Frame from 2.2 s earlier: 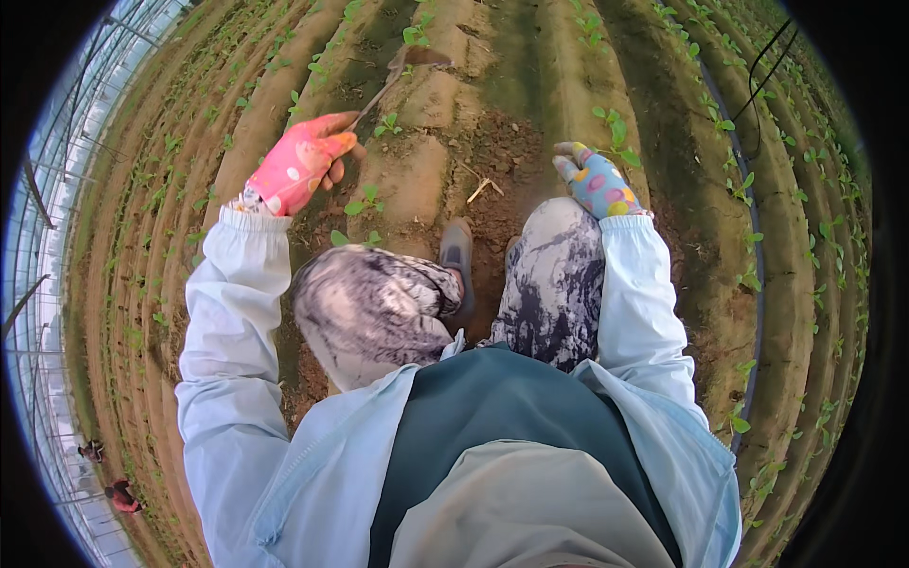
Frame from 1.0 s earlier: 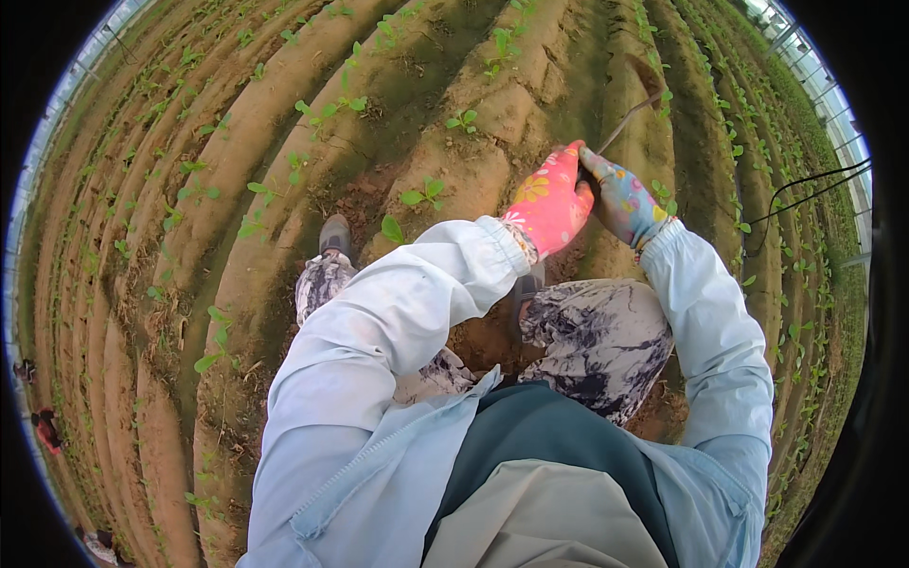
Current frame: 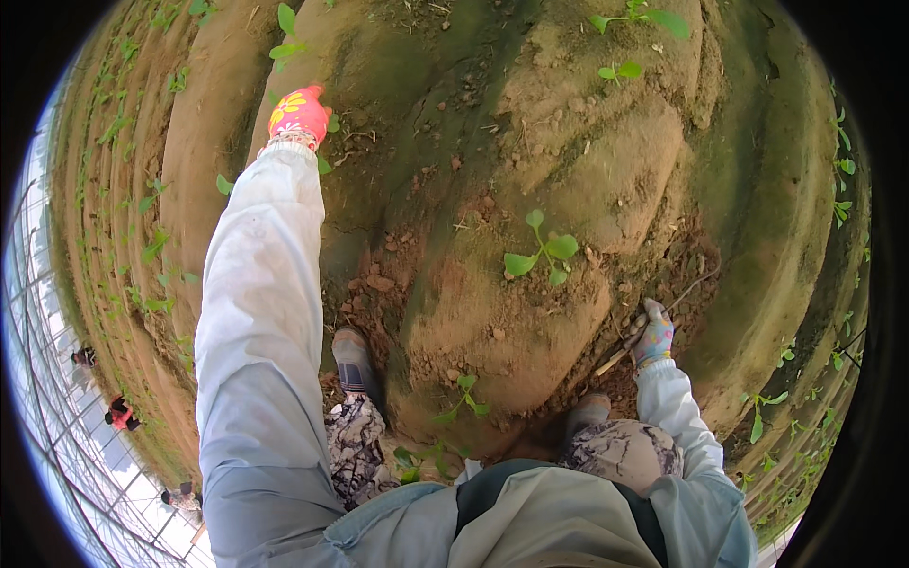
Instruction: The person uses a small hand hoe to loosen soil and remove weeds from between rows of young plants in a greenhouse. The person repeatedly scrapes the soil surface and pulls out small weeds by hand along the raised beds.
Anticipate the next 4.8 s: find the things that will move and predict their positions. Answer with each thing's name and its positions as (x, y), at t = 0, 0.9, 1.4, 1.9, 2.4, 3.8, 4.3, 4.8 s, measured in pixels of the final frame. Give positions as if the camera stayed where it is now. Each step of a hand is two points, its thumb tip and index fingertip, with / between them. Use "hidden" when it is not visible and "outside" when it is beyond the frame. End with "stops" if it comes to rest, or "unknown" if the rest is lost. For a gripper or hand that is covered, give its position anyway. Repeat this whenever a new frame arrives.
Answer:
small metal hand hoe: (679, 300) (673, 300) (671, 302) (680, 297) (728, 514) (374, 275) (418, 157) (387, 265)
left hand: (322, 107)/(320, 89) (294, 230)/(282, 223) (278, 188)/(271, 202) (341, 326)/(336, 326) outside (366, 321)/(359, 299) (408, 205)/(409, 172) (374, 309)/(375, 278)
right hand: (649, 299)/(645, 302) (649, 299)/(645, 298) (650, 298)/(647, 299) (662, 298)/(653, 291) (751, 511)/(722, 516) (567, 384)/(561, 388) stops

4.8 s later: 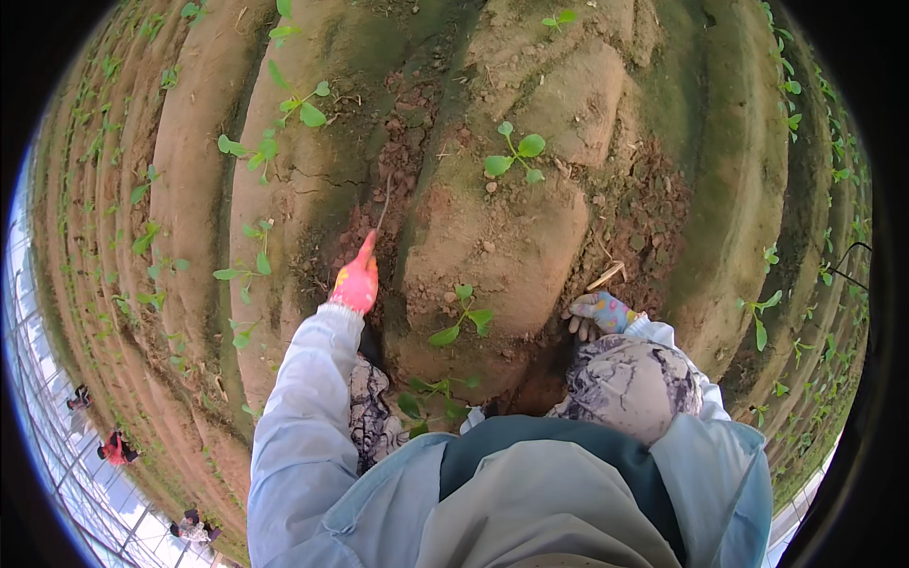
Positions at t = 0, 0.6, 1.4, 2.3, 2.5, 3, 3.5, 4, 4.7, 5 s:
small metal hand hoe: (382, 216) (372, 181) (365, 213) (413, 134) (408, 165) (400, 128) (397, 123) (643, 156) (679, 142) (643, 156)
left hand: (373, 260)/(372, 230) (362, 235)/(360, 204) (356, 270)/(351, 242) (401, 182)/(400, 160) (394, 207)/(397, 188) (394, 158)/(390, 139) (394, 167)/(384, 142) (623, 240)/(625, 187) (569, 240)/(576, 200) (570, 242)/(576, 203)
right hand: (574, 306)/(567, 317) (575, 309)/(567, 319) (575, 308)/(569, 319) (573, 309)/(567, 320) (574, 310)/(567, 321) (574, 309)/(569, 321) (573, 311)/(567, 321) (644, 223)/(607, 203) (663, 159)/(651, 161) (627, 187)/(615, 192)

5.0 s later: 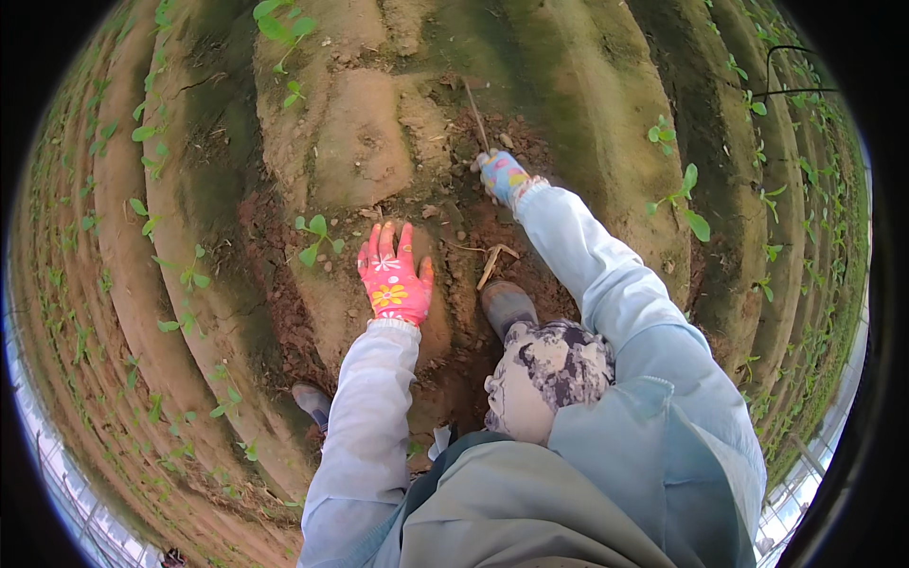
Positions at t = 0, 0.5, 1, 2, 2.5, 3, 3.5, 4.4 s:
small metal hand hoe: (479, 122) (524, 129) (506, 184) (543, 157) (513, 84) (554, 225) (530, 189) (586, 206)
right hand: (481, 161)/(474, 173) (518, 162)/(514, 171) (520, 216)/(525, 221) (550, 183)/(556, 191) (509, 113)/(507, 110) (553, 246)/(559, 252) (547, 222)/(552, 229) (606, 254)/(613, 250)

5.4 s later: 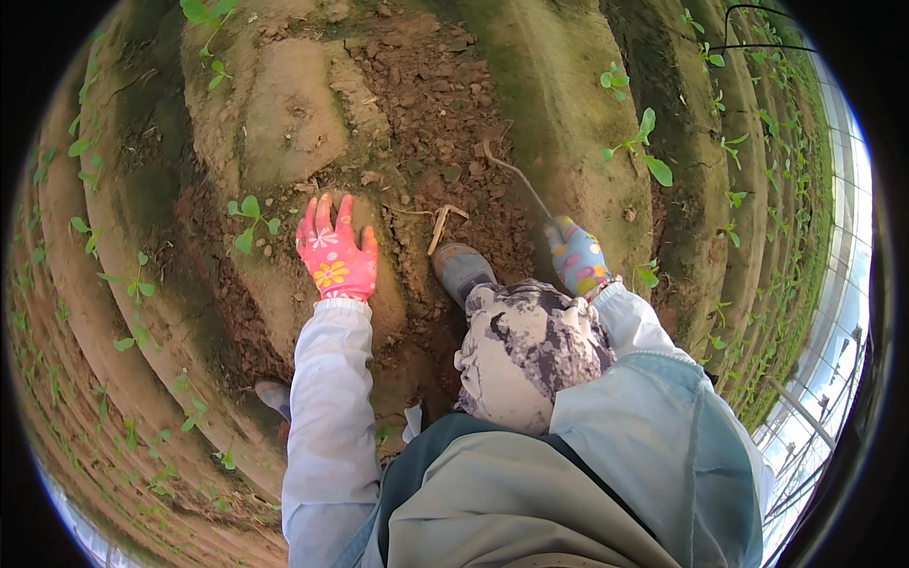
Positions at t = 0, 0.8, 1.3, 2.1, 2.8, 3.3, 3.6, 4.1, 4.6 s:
small metal hand hoe: (533, 192) (467, 170) (474, 184) (496, 99) (459, 162) (455, 138) (392, 89) (349, 16) (286, 22)
left hand: (366, 230)/(349, 198) (367, 229)/(350, 198) (367, 230)/(349, 199) (367, 230)/(348, 199) (367, 230)/(349, 199) (371, 210)/(346, 187) (401, 184)/(375, 161) (390, 253)/(345, 212) (329, 436)/(297, 408)
right hand: (550, 229)/(554, 227) (496, 216)/(485, 226) (503, 224)/(505, 218) (514, 142)/(515, 136) (485, 203)/(485, 195) (452, 181)/(449, 193) (384, 164)/(376, 144) (339, 69)/(333, 88) (299, 46)/(305, 55)

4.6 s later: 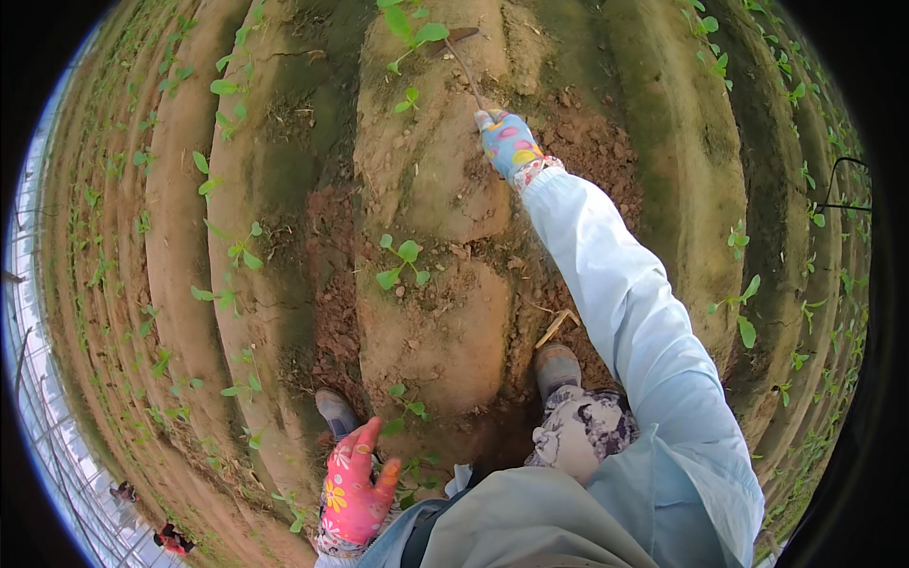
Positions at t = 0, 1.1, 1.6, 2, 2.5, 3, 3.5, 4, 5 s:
small metal hand hoe: (473, 85) (520, 242) (343, 244) (295, 214) (257, 174) (278, 182) (330, 174) (330, 260) (322, 231)
left hand: (390, 465)/(373, 431) (434, 439)/(422, 403) (363, 332)/(346, 297) (293, 250)/(287, 241) (263, 203)/(255, 192) (278, 223)/(270, 205) (336, 213)/(325, 189) (334, 303)/(324, 276) (324, 256)/(326, 247)
right hand: (479, 114)/(480, 122) (488, 289)/(479, 296) (496, 331)/(473, 299) (548, 385)/(543, 392) unknown

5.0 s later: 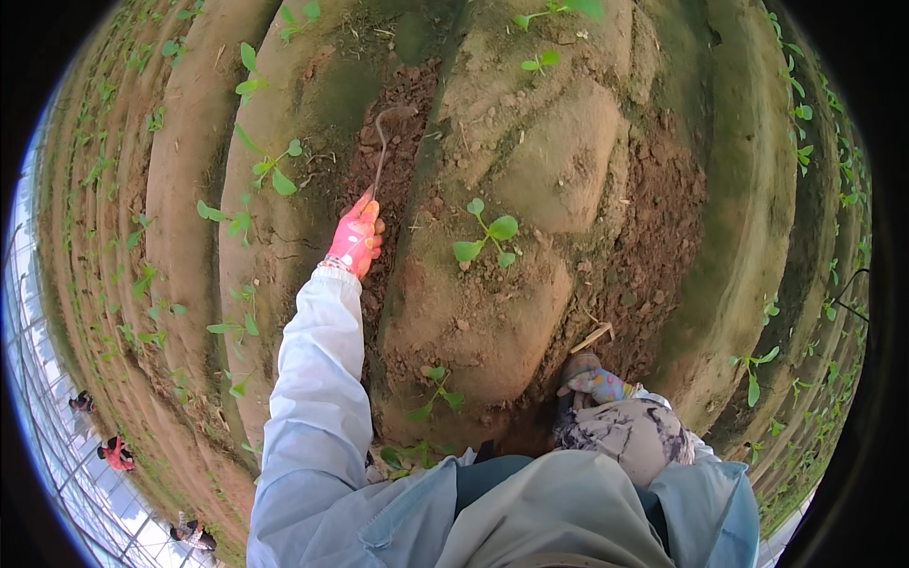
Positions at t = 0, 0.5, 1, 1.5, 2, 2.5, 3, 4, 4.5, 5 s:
small metal hand hoe: (379, 168) (384, 224) (357, 308) (392, 209) (384, 233) (331, 395) (344, 339) (325, 351) (509, 458) (592, 457)
left hand: (377, 196)/(375, 187) (369, 265)/(380, 259) (348, 334)/(360, 330) (382, 251)/(388, 242) (366, 277)/(366, 267) (331, 406)/(329, 397) (338, 381)/(335, 368) (320, 429)/(307, 394) (466, 500)/(459, 478) (521, 510)/(526, 473)
right hand: (574, 383)/(563, 392) (575, 377)/(562, 385) (578, 368)/(566, 372) (581, 371)/(569, 379) (581, 370)/(569, 380) (585, 369)/(573, 376) (593, 365)/(580, 371) (594, 374)/(586, 369) (645, 524)/(654, 491) (709, 439)/(806, 380)

